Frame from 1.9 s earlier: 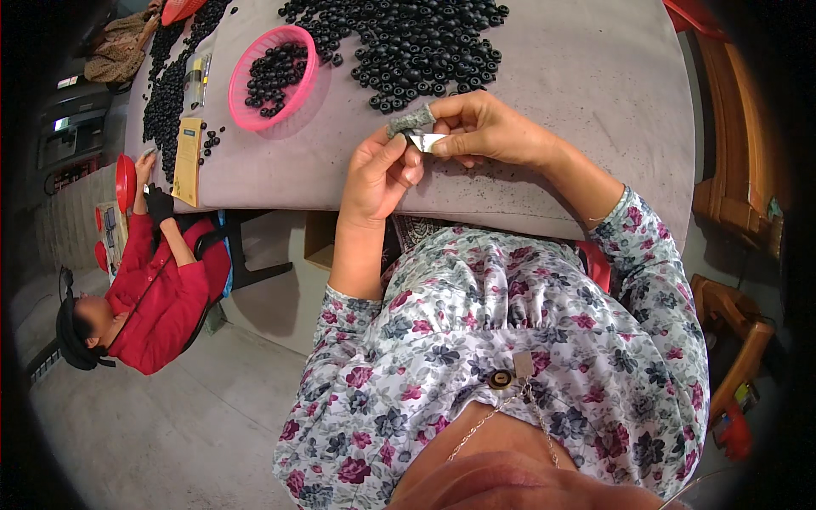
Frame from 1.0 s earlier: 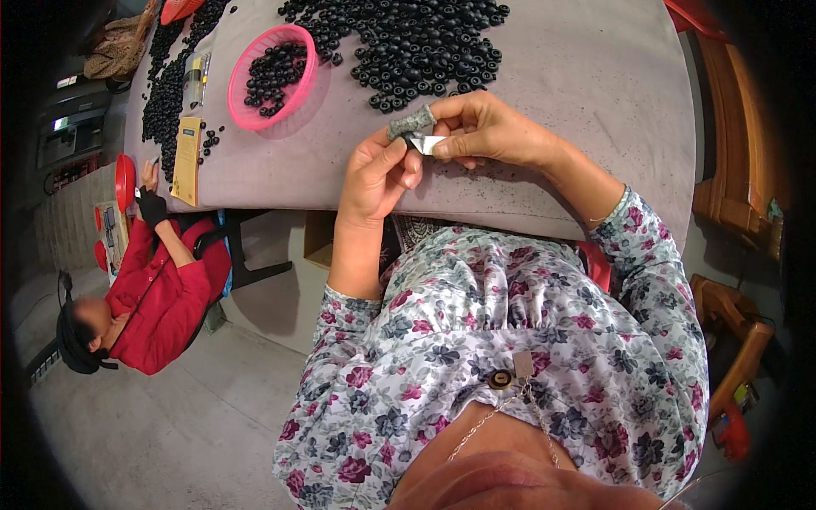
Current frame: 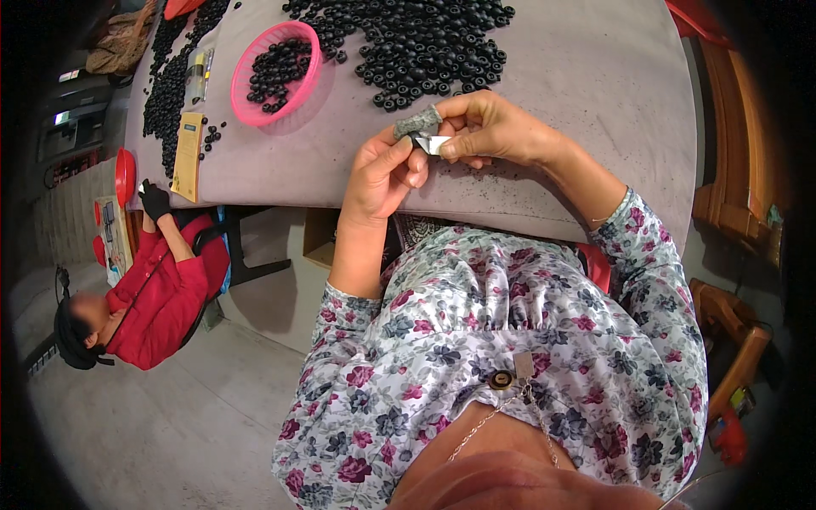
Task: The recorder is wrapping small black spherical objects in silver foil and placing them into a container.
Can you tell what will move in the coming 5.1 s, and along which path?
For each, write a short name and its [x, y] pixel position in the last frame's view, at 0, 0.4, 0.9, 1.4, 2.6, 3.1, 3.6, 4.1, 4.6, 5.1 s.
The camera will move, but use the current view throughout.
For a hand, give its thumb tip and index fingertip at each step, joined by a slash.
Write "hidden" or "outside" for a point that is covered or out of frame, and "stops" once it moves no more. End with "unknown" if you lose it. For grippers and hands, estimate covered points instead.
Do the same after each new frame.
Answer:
small white-wrapped blade: [436, 145] [437, 146] [442, 143] [438, 110] [429, 116] [422, 138] stops
black bead: hidden hidden hidden hidden [390, 112] [403, 122] [404, 127] [406, 128] stops
left hand: [402, 138]/[421, 134] [402, 141]/[424, 133] [413, 144]/[432, 138] [278, 64]/[309, 67] [383, 121]/[375, 118] [382, 119]/[393, 135] [384, 121]/[398, 137] [386, 126]/[399, 142] [389, 127]/[400, 145] [392, 128]/[402, 138]
right hand: [441, 153]/[424, 141] [443, 155]/[427, 145] [446, 148]/[437, 146] [441, 109]/[437, 114] [433, 122]/[429, 124] [426, 145]/[423, 135] [427, 149]/[417, 136] [431, 149]/[422, 142] [430, 145]/[420, 145] [430, 142]/[431, 151]

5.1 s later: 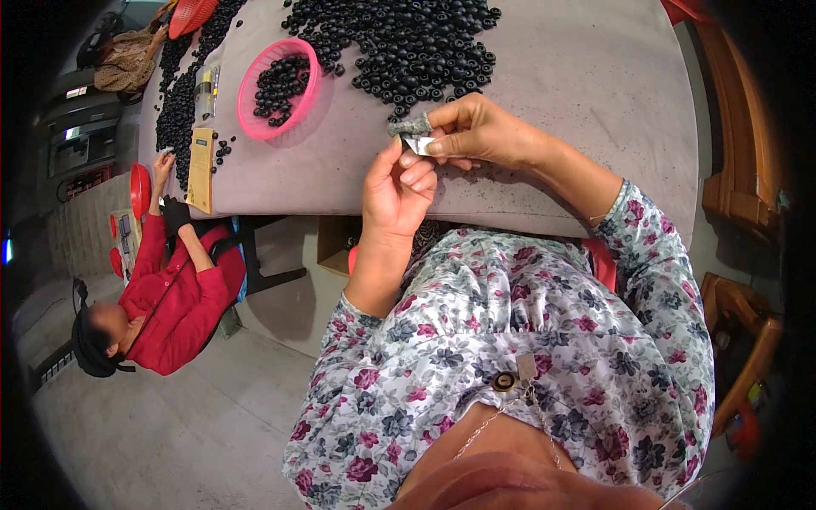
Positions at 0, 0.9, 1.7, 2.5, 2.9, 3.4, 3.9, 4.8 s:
small white-wrapped blade: [425, 145] [426, 145] [425, 146] [433, 106] [425, 112] [422, 140] stops
black bead: hidden hidden hidden [402, 113] [402, 116] [404, 126] [403, 130] [408, 133]
left hand: [391, 138]/[402, 146] [392, 136]/[402, 143] [392, 139]/[405, 145] [392, 111]/[383, 114] [398, 125]/[390, 129] [385, 124]/[400, 140] [382, 126]/[401, 141] [389, 131]/[409, 142]
right hand: [428, 149]/[430, 158] [427, 150]/[419, 149] [428, 150]/[424, 152] [436, 106]/[439, 118] [429, 118]/[429, 124] [428, 147]/[418, 136] [428, 145]/[415, 138] [429, 147]/[424, 146]

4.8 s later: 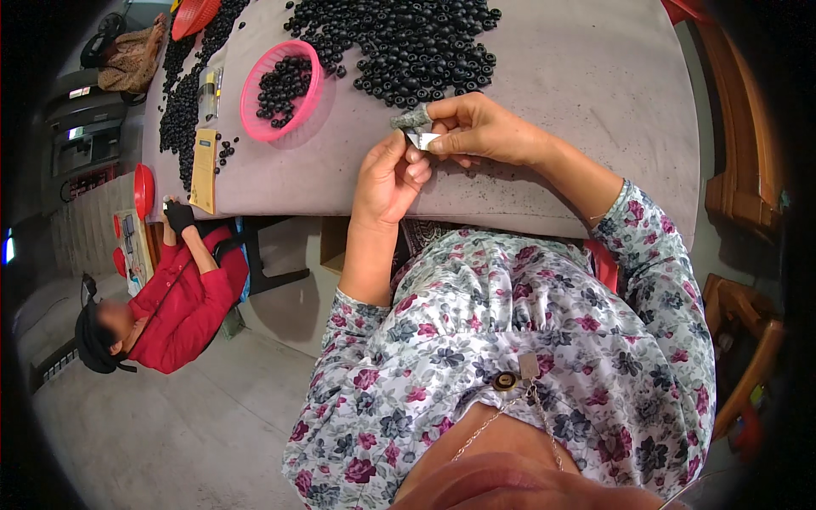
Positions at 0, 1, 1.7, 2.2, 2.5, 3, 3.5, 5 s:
small white-wrapped blade: [427, 142] [429, 137] [429, 138] [432, 125] [433, 124] [435, 121] [433, 121] [424, 126]
left hand: [392, 132]/[411, 142] [398, 136]/[414, 149] [396, 133]/[413, 146] [290, 93]/[322, 98] [369, 124]/[378, 125] [395, 124]/[397, 121] [273, 88]/[255, 89] [379, 115]/[380, 109]
right hand: [431, 148]/[426, 146] [433, 140]/[433, 147] [433, 141]/[430, 143] [433, 126]/[428, 130] [435, 126]/[430, 132] [436, 122]/[432, 126] [434, 124]/[426, 128] [427, 131]/[433, 135]

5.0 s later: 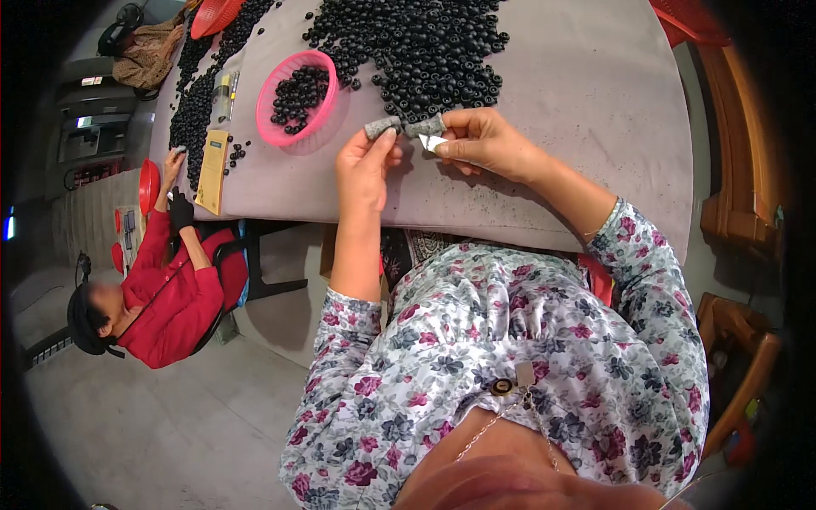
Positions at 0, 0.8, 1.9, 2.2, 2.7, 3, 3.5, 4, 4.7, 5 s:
black bead: [398, 129] [417, 147] [417, 152] [419, 150] [420, 153] hidden hidden hidden hidden hidden
black bead: hidden hidden hidden hidden hidden hidden hidden [403, 117] [411, 141] [417, 149]
left hand: [391, 131]/[393, 125] [402, 146]/[414, 138] [403, 150]/[413, 141] [405, 149]/[416, 141] [406, 151]/[418, 139] [341, 115]/[331, 102] [389, 117]/[384, 113] [402, 126]/[392, 118] [402, 144]/[410, 143] [404, 149]/[416, 152]

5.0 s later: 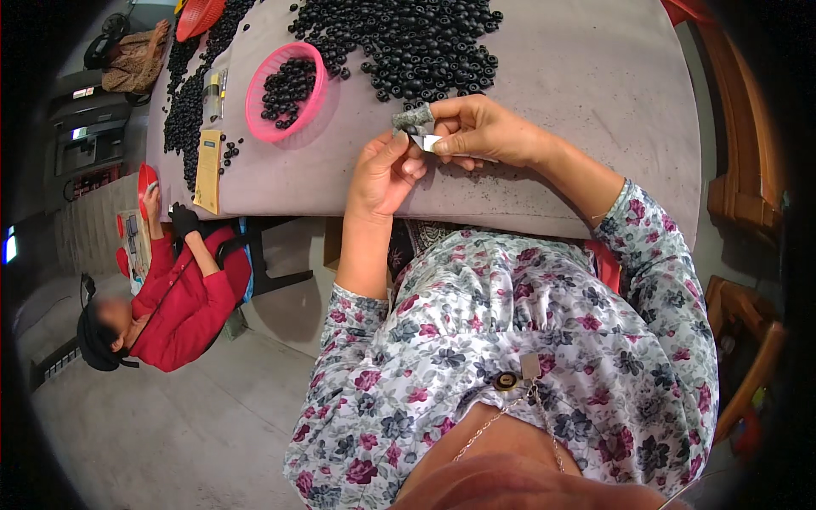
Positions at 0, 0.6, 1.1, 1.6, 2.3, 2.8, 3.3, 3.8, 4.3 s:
left hand: [397, 136]/[410, 138] [397, 134]/[416, 137] [392, 127]/[406, 136] [395, 128]/[411, 137] [397, 128]/[429, 126] [401, 130]/[421, 131] [401, 128]/[415, 136] stops

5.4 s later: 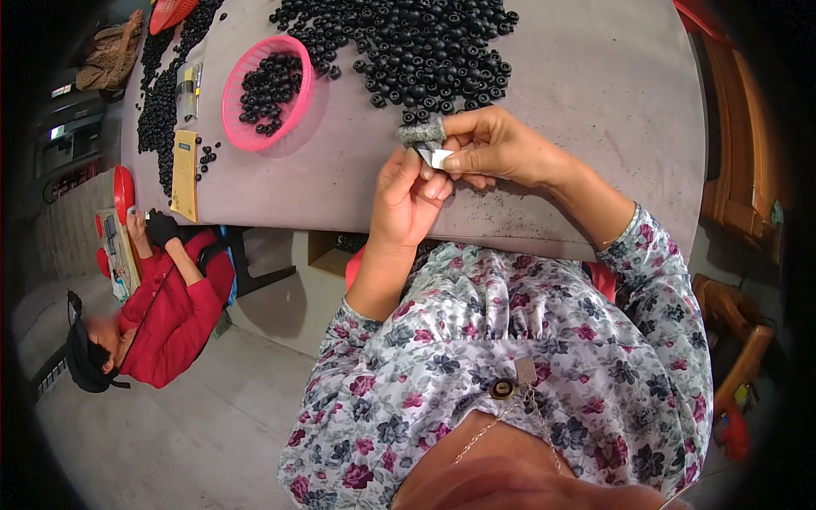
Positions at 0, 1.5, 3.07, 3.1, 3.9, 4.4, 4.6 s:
small white-wrapped blade: [440, 159] [429, 152] [432, 126] [431, 126] [429, 116] stops
black bead: [420, 150] [409, 144] [319, 109] [283, 101] hidden hidden hidden
left hand: [404, 151]/[420, 156] [399, 145]/[416, 141] [301, 112]/[321, 131] [279, 106]/[301, 123] [365, 91]/[358, 96] [371, 103]/[364, 99] [382, 111]/[372, 104]
right hand: [443, 163]/[441, 167] [432, 158]/[426, 156] [436, 131]/[433, 134] [435, 130]/[432, 134] [432, 118]/[434, 127] stops

